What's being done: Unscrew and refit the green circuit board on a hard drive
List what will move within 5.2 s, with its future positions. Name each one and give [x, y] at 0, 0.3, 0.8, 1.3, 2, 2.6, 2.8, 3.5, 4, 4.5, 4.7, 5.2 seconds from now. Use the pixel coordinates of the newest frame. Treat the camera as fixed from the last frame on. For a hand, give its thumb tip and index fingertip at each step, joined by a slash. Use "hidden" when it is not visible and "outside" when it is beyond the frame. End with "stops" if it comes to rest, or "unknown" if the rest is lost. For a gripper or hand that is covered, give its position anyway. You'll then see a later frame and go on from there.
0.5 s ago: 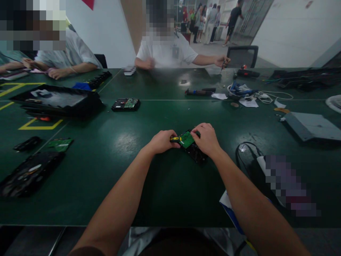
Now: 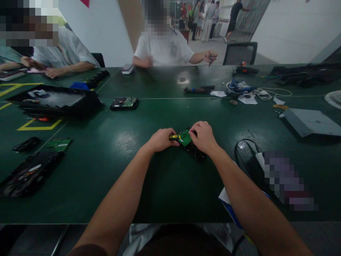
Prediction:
hard drive with green circuit board: [191, 144] [191, 143] [191, 144] [191, 144] [191, 144] [191, 144] [191, 143] [186, 137] [188, 141] [186, 139] [187, 135] [187, 134]
yellow and black screwdriver: [175, 137] [175, 137] [175, 137] [175, 137] [175, 137] [174, 137] [174, 137] [176, 139] [171, 129] [170, 96] [177, 101] [179, 107]
left hand: [179, 144]/[176, 137] [178, 144]/[176, 137] [178, 144]/[176, 137] [179, 144]/[176, 137] [178, 144]/[176, 137] [179, 143]/[178, 136] [180, 145]/[178, 137] [183, 145]/[176, 138] [180, 133]/[173, 133] [180, 100]/[176, 86] [182, 104]/[182, 88] [183, 110]/[186, 98]
right hand: [191, 131]/[190, 133] [191, 130]/[190, 133] [191, 131]/[189, 133] [192, 131]/[190, 133] [192, 131]/[191, 132] [192, 130]/[191, 132] [190, 132]/[193, 131] [187, 148]/[187, 129] [185, 146]/[185, 133] [185, 150]/[185, 131] [184, 146]/[185, 128] [185, 137]/[186, 128]

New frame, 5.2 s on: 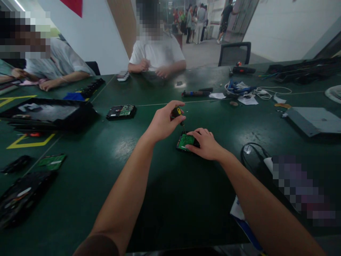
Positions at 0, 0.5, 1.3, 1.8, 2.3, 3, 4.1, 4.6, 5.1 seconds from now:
left hand: [183, 118]/[185, 105] [183, 118]/[185, 106] [183, 118]/[185, 106] [182, 118]/[184, 106] [183, 119]/[185, 107] [184, 119]/[187, 107] [191, 119]/[190, 110] [189, 118]/[188, 111] [188, 117]/[189, 110]

